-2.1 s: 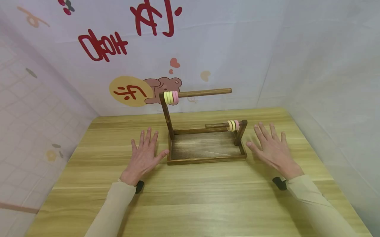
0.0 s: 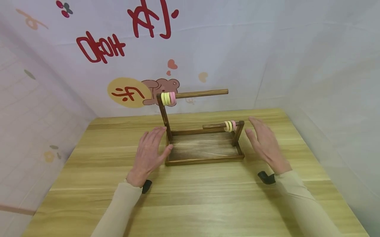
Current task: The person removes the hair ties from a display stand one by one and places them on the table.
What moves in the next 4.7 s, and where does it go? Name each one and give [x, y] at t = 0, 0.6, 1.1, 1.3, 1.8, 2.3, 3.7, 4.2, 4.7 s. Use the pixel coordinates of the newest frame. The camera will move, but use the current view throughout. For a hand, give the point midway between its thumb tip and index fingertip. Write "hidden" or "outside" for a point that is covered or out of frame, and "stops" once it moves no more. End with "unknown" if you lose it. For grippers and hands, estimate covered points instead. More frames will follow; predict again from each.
left hand: [169, 137] [185, 132] [203, 128] [210, 127] [224, 125] [231, 127] [229, 127] [227, 128] [225, 127]

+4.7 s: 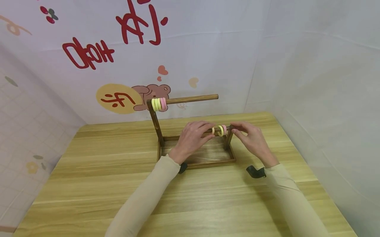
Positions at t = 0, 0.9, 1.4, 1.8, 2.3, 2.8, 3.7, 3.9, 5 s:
peach hair tie: [213, 131] [208, 131] [205, 130] [201, 130] [194, 132] [185, 135] [174, 144] [172, 147] [164, 162]
left hand: [216, 132] [211, 132] [207, 130] [202, 131] [196, 132] [189, 135] [177, 146] [175, 148] [168, 164]

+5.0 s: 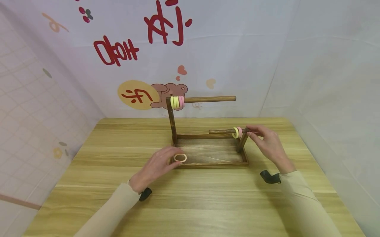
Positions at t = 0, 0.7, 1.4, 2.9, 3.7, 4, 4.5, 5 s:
peach hair tie: [180, 158] [177, 167] [176, 172] [174, 181] [176, 183] [176, 183] hidden hidden
left hand: [183, 160] [179, 168] [178, 174] [177, 183] [191, 170] [199, 165] [213, 153] [227, 143]

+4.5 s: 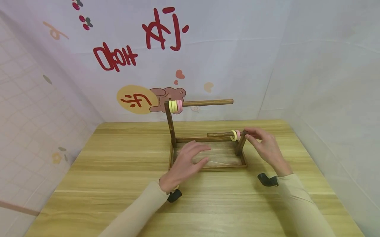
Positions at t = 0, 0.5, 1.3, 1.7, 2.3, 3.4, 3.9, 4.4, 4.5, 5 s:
left hand: [211, 155] [225, 146] [233, 138] [235, 139] [238, 137] [237, 137] [235, 136] [233, 135] stops

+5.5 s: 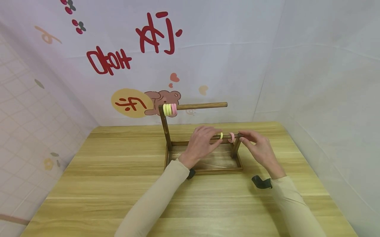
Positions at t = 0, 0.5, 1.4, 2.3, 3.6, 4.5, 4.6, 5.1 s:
yellow hair tie: [221, 136] [220, 136] [217, 136] [211, 137] [202, 138] [194, 144] [193, 145] [190, 152]
left hand: [223, 137] [222, 136] [219, 137] [214, 137] [205, 138] [197, 145] [196, 146] [192, 153]

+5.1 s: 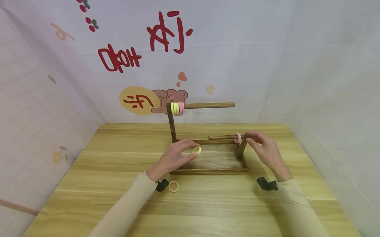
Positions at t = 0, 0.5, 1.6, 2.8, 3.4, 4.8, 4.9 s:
yellow hair tie: [197, 151] [193, 157] [187, 173] [184, 185] [185, 186] stops
left hand: [199, 152] [195, 160] [189, 176] [187, 188] [188, 187] [227, 144] [229, 142]

